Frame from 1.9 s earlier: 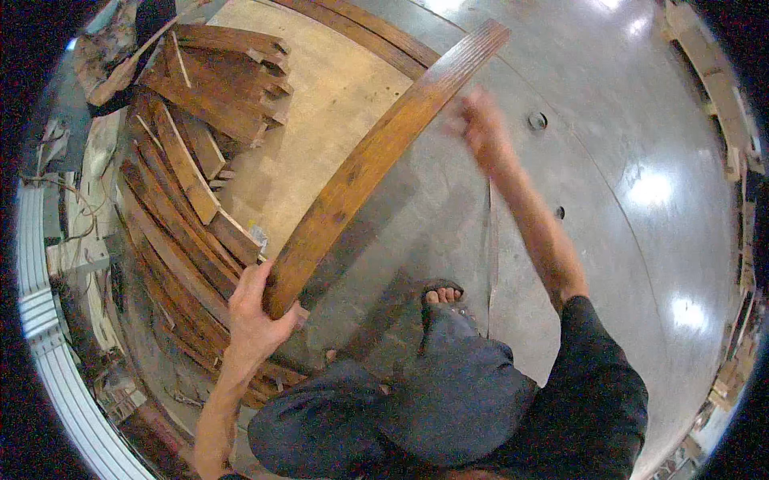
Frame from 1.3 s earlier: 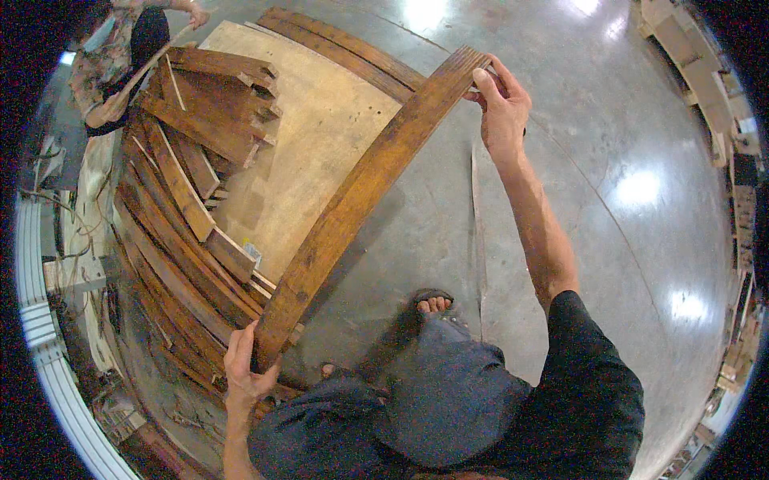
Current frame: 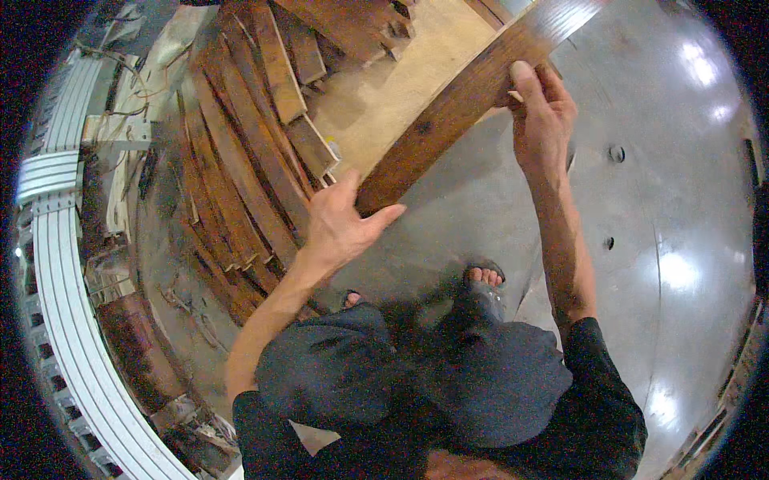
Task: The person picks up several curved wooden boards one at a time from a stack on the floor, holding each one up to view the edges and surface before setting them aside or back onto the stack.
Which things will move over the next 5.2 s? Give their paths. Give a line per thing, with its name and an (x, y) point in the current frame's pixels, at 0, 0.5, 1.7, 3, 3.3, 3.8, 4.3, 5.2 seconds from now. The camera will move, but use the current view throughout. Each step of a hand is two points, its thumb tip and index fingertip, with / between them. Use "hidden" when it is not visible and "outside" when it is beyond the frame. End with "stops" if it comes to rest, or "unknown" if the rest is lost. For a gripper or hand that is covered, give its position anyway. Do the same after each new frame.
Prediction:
curved brown wooden board: (463, 98) (440, 115) (179, 152) (230, 152) stops
curved brown wooden board: (517, 12) (517, 12) (517, 12) (539, 48) (535, 104) (515, 93) (479, 123) (499, 143)
left hand: (396, 212)/(369, 178) (434, 189)/(418, 160) (303, 249)/(268, 219) (273, 211)/(247, 203) (379, 194)/(364, 162) (400, 220)/(388, 179) (340, 264)/(333, 234) (333, 302)/(326, 271)
right hand: (511, 68)/(505, 55) (482, 46)/(456, 65) (444, 113)/(428, 95) (581, 142)/(586, 134) (523, 217)/(504, 205) (514, 112)/(499, 109) (551, 101)/(537, 83) (630, 64)/(626, 57)

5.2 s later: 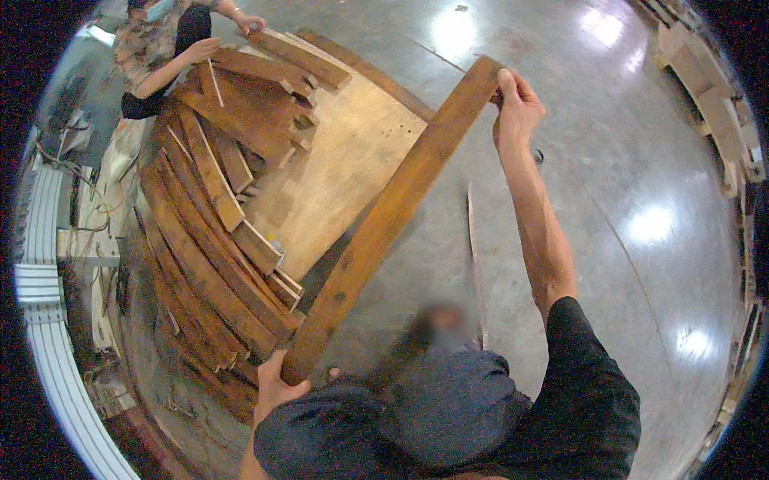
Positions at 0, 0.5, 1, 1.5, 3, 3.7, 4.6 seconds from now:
curved brown wooden board: (394, 204) (311, 156) (301, 183) (313, 185) (182, 284) (193, 252) (195, 256)
curved brown wooden board: (370, 72) (370, 72) (370, 72) (370, 72) (370, 72) (375, 81) (446, 228)
left hand: (308, 378)/(294, 353) (342, 173)/(313, 165) (329, 180)/(310, 175) (341, 180)/(330, 186) (227, 317)/(223, 318) (233, 299)/(215, 290) (342, 318)/(337, 280)
right hand: (504, 73)/(501, 67) (318, 305)/(321, 262) (326, 309)/(318, 268) (338, 317)/(347, 283) (462, 216)/(463, 212) (449, 126)/(452, 112) (478, 208)/(464, 204)

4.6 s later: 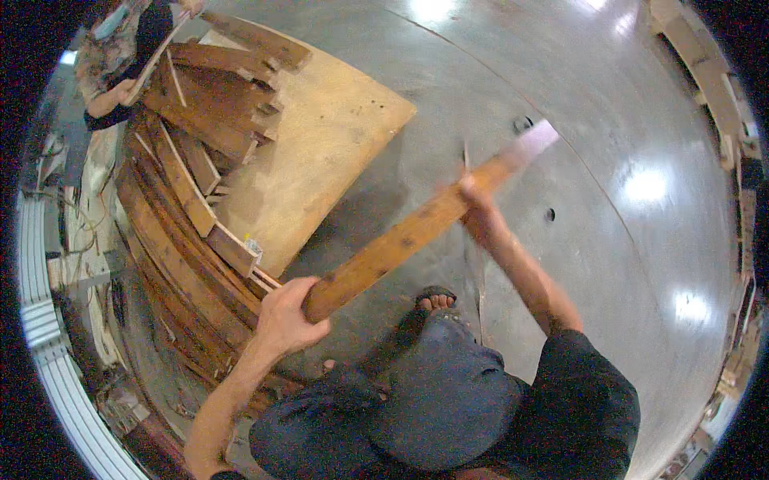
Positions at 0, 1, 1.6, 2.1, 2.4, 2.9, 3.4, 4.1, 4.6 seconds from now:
curved brown wooden board: (427, 222) (396, 215) (281, 148) (273, 126) (337, 151) (354, 170) (362, 167) (377, 168) (388, 164)
left hand: (328, 318)/(318, 278) (288, 362)/(274, 329) (312, 116)/(295, 117) (302, 204)/(272, 173) (327, 260)/(301, 221) (331, 288)/(306, 247) (333, 292)/(309, 251) (331, 298)/(305, 255) (327, 303)/(307, 262)
right hand: (464, 184)/(449, 179) (504, 103)/(520, 93) (311, 305)/(320, 253) (344, 209)/(338, 187) (354, 165)/(345, 170) (383, 148)/(375, 158) (393, 154)/(382, 158) (436, 106)/(426, 112) (444, 108)/(430, 105)

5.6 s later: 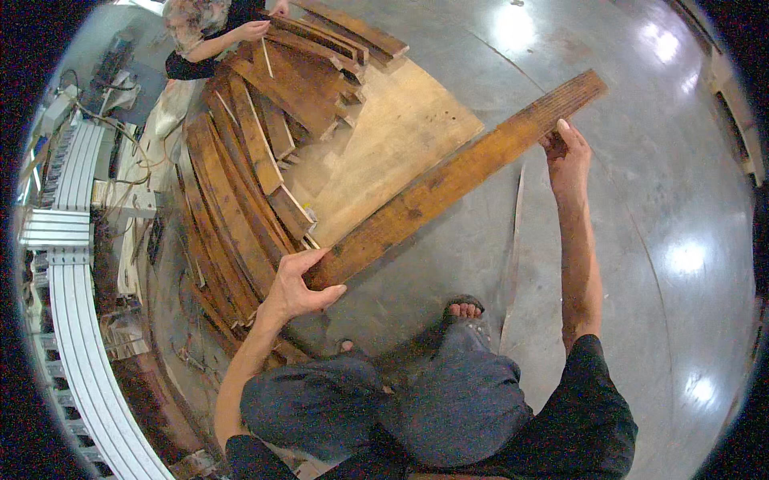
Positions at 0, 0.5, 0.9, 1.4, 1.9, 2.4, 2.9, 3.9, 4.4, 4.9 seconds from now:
curved brown wooden board: (222, 216) (222, 216) (222, 216) (218, 230) (215, 240) (208, 259) (281, 229) (462, 171) (413, 196) (407, 202)
curved brown wooden board: (454, 178) (461, 182) (446, 195) (212, 237) (217, 258) (223, 261) (308, 180) (428, 172) (425, 190) (419, 195)
left hand: (342, 288)/(334, 252) (334, 304)/(326, 267) (332, 307)/(320, 266) (264, 303)/(246, 273) (245, 279)/(245, 274) (257, 289)/(254, 279) (321, 308)/(292, 276) (388, 255)/(400, 249) (421, 260)/(411, 264) (279, 264)/(255, 262)
right hand: (565, 121)/(552, 115) (571, 112)/(561, 109) (577, 107)/(563, 97) (325, 243)/(320, 222) (262, 273)/(255, 234) (276, 299)/(267, 254) (310, 294)/(308, 219) (451, 188)/(421, 186) (454, 177)/(424, 184) (443, 172)/(416, 185)

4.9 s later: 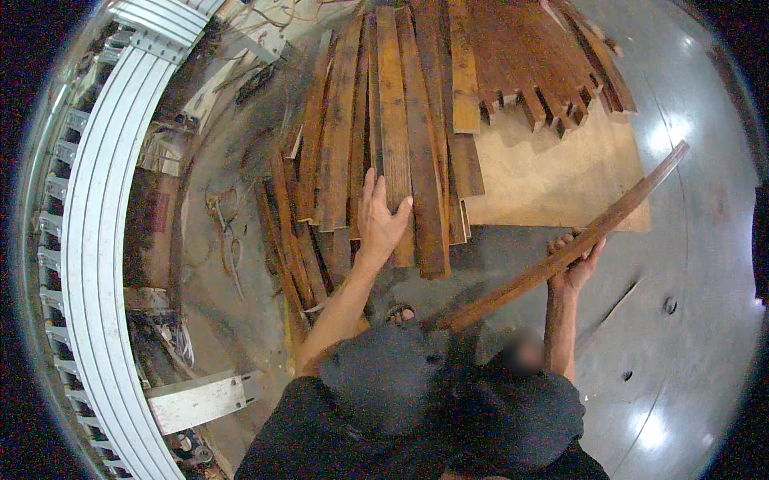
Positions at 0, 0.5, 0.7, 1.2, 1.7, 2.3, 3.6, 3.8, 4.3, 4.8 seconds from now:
curved brown wooden board: (393, 138) (397, 139) (393, 139) (382, 141) (482, 112) (575, 228) (563, 249) (559, 253) (554, 244) (555, 256)
curved brown wooden board: (579, 246) (596, 240) (597, 241) (583, 247) (593, 257) (602, 246) (578, 260) (576, 264) (573, 257) (566, 267)
curved brown wooden board: (574, 240) (591, 234) (592, 235) (578, 241) (585, 249) (589, 238) (571, 254) (568, 258) (563, 250) (561, 261)
curved brown wooden board: (421, 144) (421, 144) (421, 144) (421, 144) (421, 144) (421, 144) (485, 150) (565, 199) (555, 239) (551, 251)
left hand: (411, 199)/(384, 177) (412, 234)/(385, 200) (409, 247)/(379, 204) (390, 220)/(367, 196) (451, 258)/(459, 243) (523, 291)/(528, 268) (414, 277)/(424, 239) (438, 294)/(459, 261) (471, 318)/(493, 288) (450, 275)/(426, 269)
right hand: (605, 239)/(578, 230) (603, 245)/(581, 238) (605, 245)/(582, 237) (603, 247)/(579, 237) (606, 254)/(577, 238) (600, 249)/(572, 226) (600, 250)/(572, 228) stops

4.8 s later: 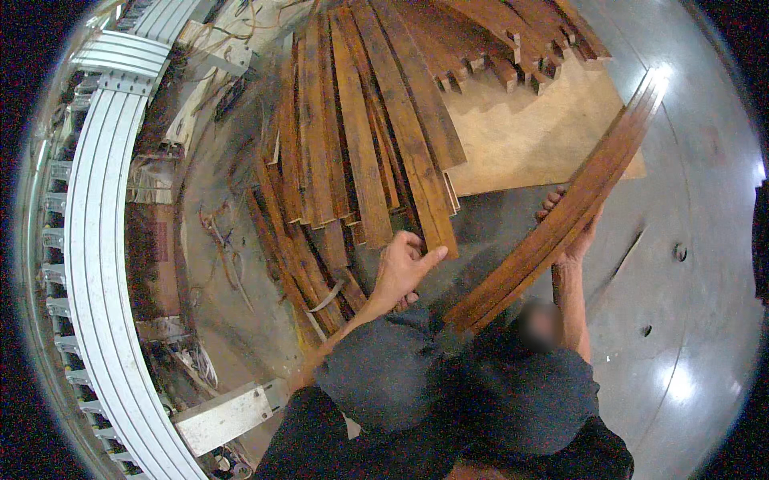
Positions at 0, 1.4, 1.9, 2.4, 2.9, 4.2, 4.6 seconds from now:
curved brown wooden board: (553, 216) (574, 205) (575, 205) (573, 202) (559, 210) (566, 178) (552, 203)
curved brown wooden board: (565, 226) (583, 215) (582, 212) (582, 211) (568, 219) (574, 188) (559, 213)
curved brown wooden board: (559, 221) (579, 210) (579, 209) (578, 207) (564, 215) (571, 183) (556, 208)
curved brown wooden board: (547, 211) (567, 201) (568, 200) (568, 197) (554, 205) (560, 172) (550, 198)
curved brown wooden board: (406, 138) (564, 158) (552, 169) (563, 192) (550, 199) (556, 165) (547, 191)
left hand: (445, 251)/(421, 250) (468, 283)/(467, 265) (467, 290)/(466, 263) (456, 298)/(460, 264) (423, 268)/(458, 274) (461, 286)/(458, 233) (430, 314)/(423, 273)
right hand: (603, 206)/(564, 189) (606, 210)/(570, 193) (598, 212)/(562, 184) (597, 216)/(553, 187) (594, 213)/(545, 180) (552, 221)/(509, 203) (700, 170)/(680, 152)

